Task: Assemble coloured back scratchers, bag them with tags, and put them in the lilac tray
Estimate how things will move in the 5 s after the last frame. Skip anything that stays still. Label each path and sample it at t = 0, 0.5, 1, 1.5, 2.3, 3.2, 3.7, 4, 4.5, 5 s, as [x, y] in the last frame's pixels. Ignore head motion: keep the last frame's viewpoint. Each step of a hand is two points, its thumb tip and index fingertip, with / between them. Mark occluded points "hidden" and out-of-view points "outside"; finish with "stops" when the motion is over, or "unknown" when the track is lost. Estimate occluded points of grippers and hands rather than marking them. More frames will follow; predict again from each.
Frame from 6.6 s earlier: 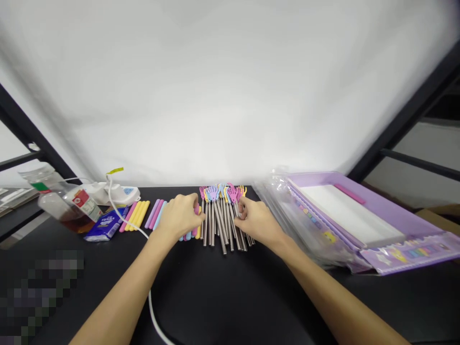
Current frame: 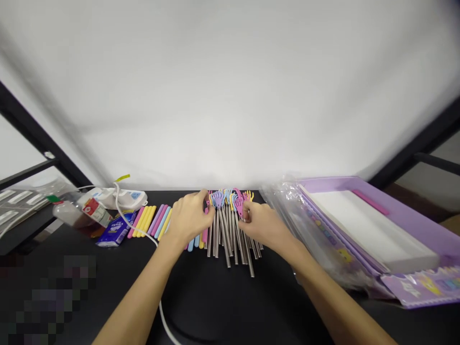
pink plastic handle: [206, 228] [211, 222] [220, 219] [228, 215] [222, 218] [221, 220] [221, 218] [217, 218] [223, 223] [216, 214]
telescopic metal rod with pink claw: [244, 230] [244, 230] [248, 222] [263, 196] [278, 202] [277, 208] [278, 206] [279, 212] [278, 219] [270, 210]
left hand: [209, 204]/[209, 202] [208, 224]/[211, 213] [220, 220]/[217, 207] [232, 216]/[230, 203] [224, 223]/[226, 198] [228, 222]/[234, 212] [230, 222]/[234, 214] [230, 223]/[232, 215] [235, 228]/[236, 223] [224, 224]/[222, 214]
right hand: [246, 222]/[248, 220] [248, 234]/[249, 229] [248, 222]/[254, 211] [262, 193]/[259, 185] [273, 201]/[284, 198] [267, 205]/[278, 201] [269, 204]/[280, 200] [268, 207]/[277, 206] [260, 218]/[264, 216] [282, 200]/[285, 198]

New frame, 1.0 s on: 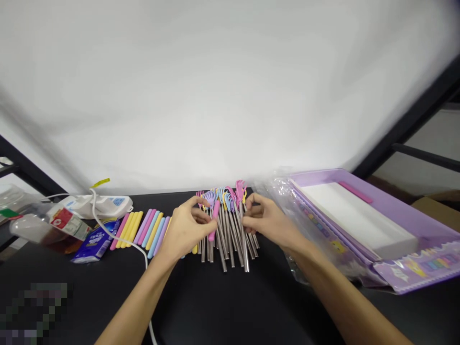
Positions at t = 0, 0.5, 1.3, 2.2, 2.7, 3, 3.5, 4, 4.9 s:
pink plastic handle: [213, 220] [222, 216] [216, 220] [215, 221] [214, 219] [211, 220] [217, 225] [209, 216] [207, 227]
telescopic metal rod with pink claw: [243, 222] [257, 194] [273, 199] [272, 205] [274, 204] [275, 210] [275, 218] [266, 208] [256, 223]
left hand: [214, 222]/[210, 209] [226, 218]/[223, 204] [218, 226]/[219, 198] [222, 224]/[228, 213] [224, 224]/[228, 215] [225, 225]/[226, 217] [230, 230]/[231, 224] [218, 227]/[216, 216] [205, 211]/[216, 220]
right hand: [244, 222]/[249, 210] [256, 191]/[253, 183] [268, 198]/[278, 195] [262, 204]/[273, 198] [264, 202]/[275, 197] [263, 206]/[272, 203] [256, 218]/[259, 215] [277, 197]/[280, 195] [254, 215]/[258, 217]

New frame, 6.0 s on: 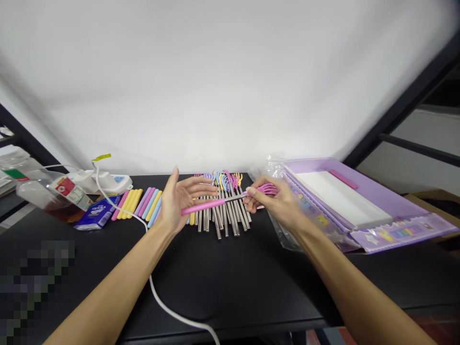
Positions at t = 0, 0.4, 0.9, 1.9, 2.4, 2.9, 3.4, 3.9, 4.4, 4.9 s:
pink plastic handle: [203, 206] [204, 207] [205, 208] [173, 189] [161, 182] [174, 189] [227, 191] [159, 178] [178, 181] [178, 189]
telescopic metal rod with pink claw: [251, 194] [250, 196] [248, 196] [256, 180] [278, 170] [263, 176] [258, 181] [285, 173] [249, 177] [250, 178]
left hand: [179, 166]/[212, 184] [185, 168]/[213, 190] [198, 176]/[216, 192] [214, 194]/[216, 193] [191, 180]/[192, 181] [211, 183]/[213, 183] [229, 192]/[227, 189] [182, 178]/[182, 180] [209, 180]/[211, 184] [209, 184]/[209, 187]
right hand: [247, 188]/[253, 193] [245, 191]/[251, 197] [243, 191]/[250, 198] [262, 174]/[263, 180] [344, 150]/[325, 164] [293, 160]/[297, 174] [255, 177]/[257, 187] [368, 155]/[359, 169] [271, 167]/[274, 176] [275, 164]/[275, 175]

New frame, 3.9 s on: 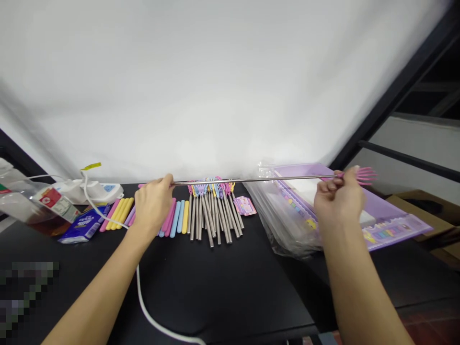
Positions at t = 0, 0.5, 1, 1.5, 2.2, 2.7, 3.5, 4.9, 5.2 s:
pink plastic handle: [149, 186] [169, 189] [169, 197] [153, 195] [141, 190] [164, 196] [221, 198] [222, 222] [220, 228]
telescopic metal rod with pink claw: [273, 179] [239, 183] [240, 184] [259, 179] [240, 183] [230, 187] [251, 188] [218, 172] [221, 178]
left hand: [173, 186]/[173, 188] [200, 187]/[203, 191] [200, 192]/[200, 194] [192, 189]/[196, 189] [189, 186]/[197, 184] [198, 191]/[202, 188] [224, 198]/[222, 195] [223, 192]/[231, 200] [223, 195]/[231, 198]
right hand: [347, 161]/[340, 174] [259, 174]/[263, 182] [263, 170]/[264, 181] [301, 162]/[294, 174] [269, 173]/[269, 178] [259, 175]/[257, 182] [252, 180]/[248, 186] [234, 208]/[222, 211] [222, 216]/[221, 216]

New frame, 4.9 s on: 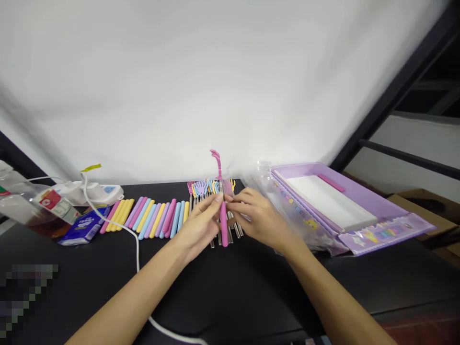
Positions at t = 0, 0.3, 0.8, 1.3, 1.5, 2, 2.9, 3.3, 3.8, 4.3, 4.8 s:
pink plastic handle: [224, 223] [221, 229] [254, 200] [276, 199] [278, 199] [282, 198] [278, 196] [269, 202] [238, 201] [234, 206] [225, 210]
telescopic metal rod with pink claw: [219, 172] [222, 179] [220, 174] [234, 195] [237, 196] [239, 195] [234, 193] [229, 197] [195, 191] [192, 191] [188, 186]
clear plastic sleeve bag: [236, 195] [228, 197] [194, 191] [185, 184] [186, 186] [188, 184] [192, 189] [191, 191] [181, 190] [199, 191] [197, 192]
left hand: [224, 193]/[232, 201] [224, 196]/[232, 198] [202, 190]/[186, 174] [191, 184]/[174, 172] [193, 185]/[177, 174] [197, 186]/[181, 172] [200, 188]/[184, 173] [210, 193]/[194, 175] [203, 190]/[184, 171] [225, 203]/[218, 187] [230, 207]/[227, 195]
right hand: [235, 209]/[223, 212] [223, 217]/[222, 217] [245, 192]/[238, 197] [263, 202]/[262, 199] [267, 202]/[265, 196] [269, 203]/[268, 196] [267, 198]/[267, 192] [261, 195]/[261, 195] [250, 209]/[247, 202] [245, 217]/[252, 210] [242, 219]/[249, 207]

